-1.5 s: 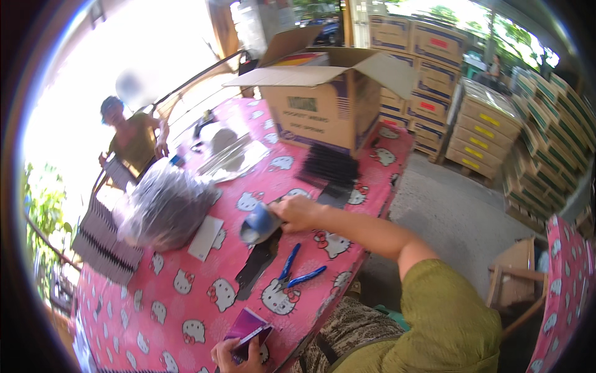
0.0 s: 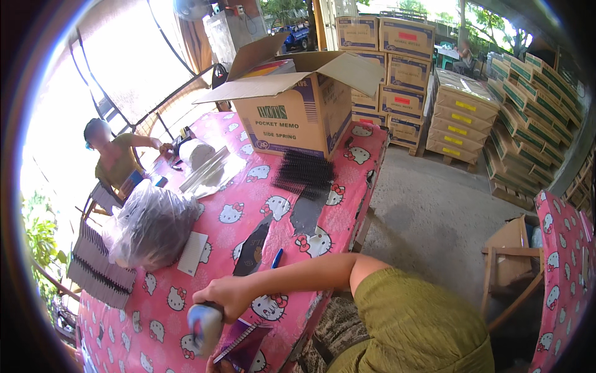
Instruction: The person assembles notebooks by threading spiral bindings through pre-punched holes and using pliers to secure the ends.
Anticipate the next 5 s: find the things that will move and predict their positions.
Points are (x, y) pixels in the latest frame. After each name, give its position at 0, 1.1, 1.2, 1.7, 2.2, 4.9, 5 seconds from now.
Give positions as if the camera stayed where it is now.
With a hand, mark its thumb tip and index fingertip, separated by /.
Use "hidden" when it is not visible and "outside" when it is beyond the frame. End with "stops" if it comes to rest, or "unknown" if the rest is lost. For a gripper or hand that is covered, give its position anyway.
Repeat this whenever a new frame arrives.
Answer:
blue slide sandal: (206, 326) (236, 282) stops
purple pocket notebook: (244, 347) (229, 355) (250, 327) (253, 326) (255, 328) (240, 355) (244, 355)
left hand: (225, 360)/(210, 356) (227, 359)/(218, 355) (228, 358)/(217, 354) (225, 358)/(216, 353) (226, 360)/(213, 362) (238, 344)/(226, 336) (240, 342)/(227, 331)
right hand: (229, 332)/(202, 317) (251, 362)/(241, 354) (239, 360)/(227, 352) (225, 360)/(217, 353) (228, 360)/(221, 355) (291, 184)/(287, 175) (280, 179)/(275, 165)

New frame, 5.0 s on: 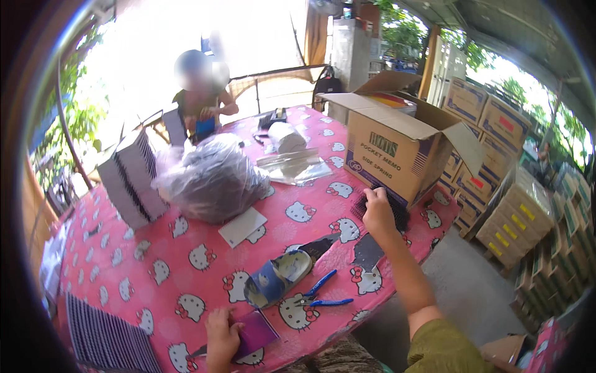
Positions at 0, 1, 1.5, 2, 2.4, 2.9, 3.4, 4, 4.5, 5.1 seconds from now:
blue slide sandal: (278, 278) (278, 278) (278, 278) (278, 278) (278, 278) (268, 279) (255, 297) (213, 297) (262, 246) (279, 254)
blue-handled pliers: (319, 296) (319, 296) (319, 296) (319, 296) (319, 296) (319, 296) (319, 296) (319, 296) (319, 296) (308, 314)
purple pocket notebook: (237, 341) (250, 340) (239, 339) (245, 338) (243, 337) (246, 332) (245, 336) (235, 335) (246, 322) (240, 322)
black spiral binding coil: (371, 198) (277, 331) (262, 332) (260, 333) (254, 331) (248, 328) (247, 326) (229, 323) (241, 314) (248, 317)
left hand: (241, 328)/(235, 313) (261, 344)/(253, 338) (255, 339)/(250, 329) (245, 341)/(243, 331) (245, 342)/(240, 336) (243, 332)/(228, 325) (237, 329)/(224, 320) (210, 334)/(201, 325) (224, 334)/(213, 324) (254, 337)/(243, 335)
right hand: (362, 206)/(363, 193) (273, 338)/(268, 329) (263, 337)/(263, 329) (254, 340)/(259, 328) (252, 337)/(256, 330) (294, 283)/(285, 265) (269, 310)/(259, 295) (240, 308)/(223, 289) (291, 250)/(282, 234) (312, 320)/(309, 298)

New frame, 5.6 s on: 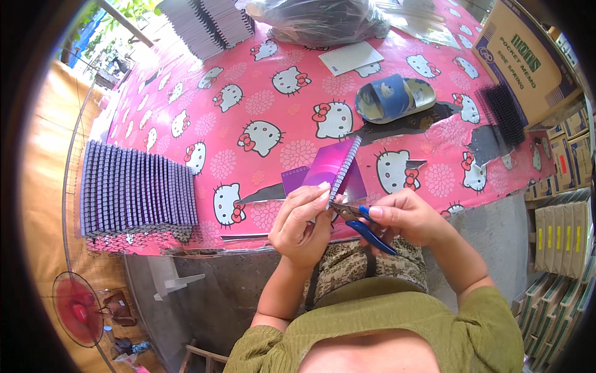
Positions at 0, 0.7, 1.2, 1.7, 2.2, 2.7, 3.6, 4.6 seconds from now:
blue-handled pliers: (363, 224) (411, 180) (427, 164) stops
purple pocket notebook: (333, 170) (121, 200) (90, 181) (86, 190) stops
purple pocket notebook: (303, 182) (303, 182) (303, 182) (323, 185) (320, 190) (325, 191) (345, 189) (350, 192)
black spiral binding coil: (346, 166) (134, 115) (105, 182) (90, 185) (90, 185) hidden hidden hidden
left hand: (332, 199)/(327, 193) (105, 289)/(90, 282) (60, 224)/(80, 200) (152, 358)/(122, 341) (299, 186)/(269, 159) (313, 199)/(305, 180) (343, 184)/(340, 178) (342, 189)/(342, 183)
right hand: (373, 220)/(363, 228) (114, 174)/(74, 135) (83, 148)/(88, 138) (348, 170)/(333, 138) (347, 184)/(345, 163) (339, 191)/(348, 182) (431, 142)/(421, 128) (361, 190)/(368, 179)

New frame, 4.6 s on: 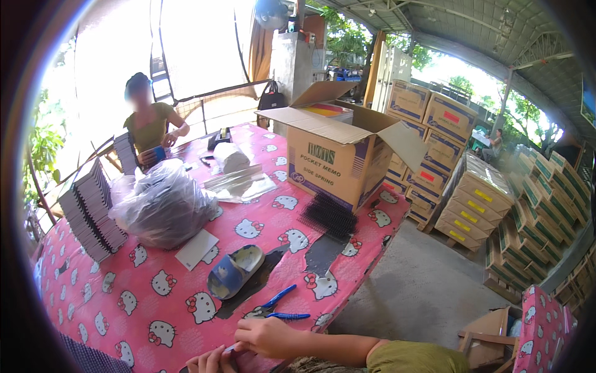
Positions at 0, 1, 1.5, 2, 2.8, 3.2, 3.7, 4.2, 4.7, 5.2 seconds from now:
blue slide sandal: (236, 271) (233, 272) (264, 303) (244, 335) (242, 319) (222, 331) (223, 321) (209, 334) (245, 231) (257, 249)
purple pocket notebook: (228, 352) (232, 358) (230, 364) (220, 367) (232, 368) (227, 362) (226, 361) (226, 361) (241, 344) (211, 350)
black spiral binding coil: (247, 342) (256, 343) (265, 343) (266, 346) (248, 348) (250, 343) (244, 343) (247, 347) (222, 333) (214, 347)
left hand: (225, 352)/(223, 348) (230, 356)/(223, 351) (238, 358)/(227, 355) (239, 360)/(211, 347) (234, 359)/(210, 349) (228, 359)/(200, 352) (220, 358)/(198, 351) (209, 358)/(199, 349) (203, 353)/(194, 346) (214, 353)/(203, 342)
right hand: (239, 347)/(239, 338) (249, 292)/(241, 266) (252, 317)/(234, 297) (250, 342)/(232, 326) (255, 336)/(230, 321) (244, 339)/(217, 325) (235, 337)/(208, 321) (228, 340)/(203, 325) (264, 238)/(264, 222) (232, 357)/(229, 346)

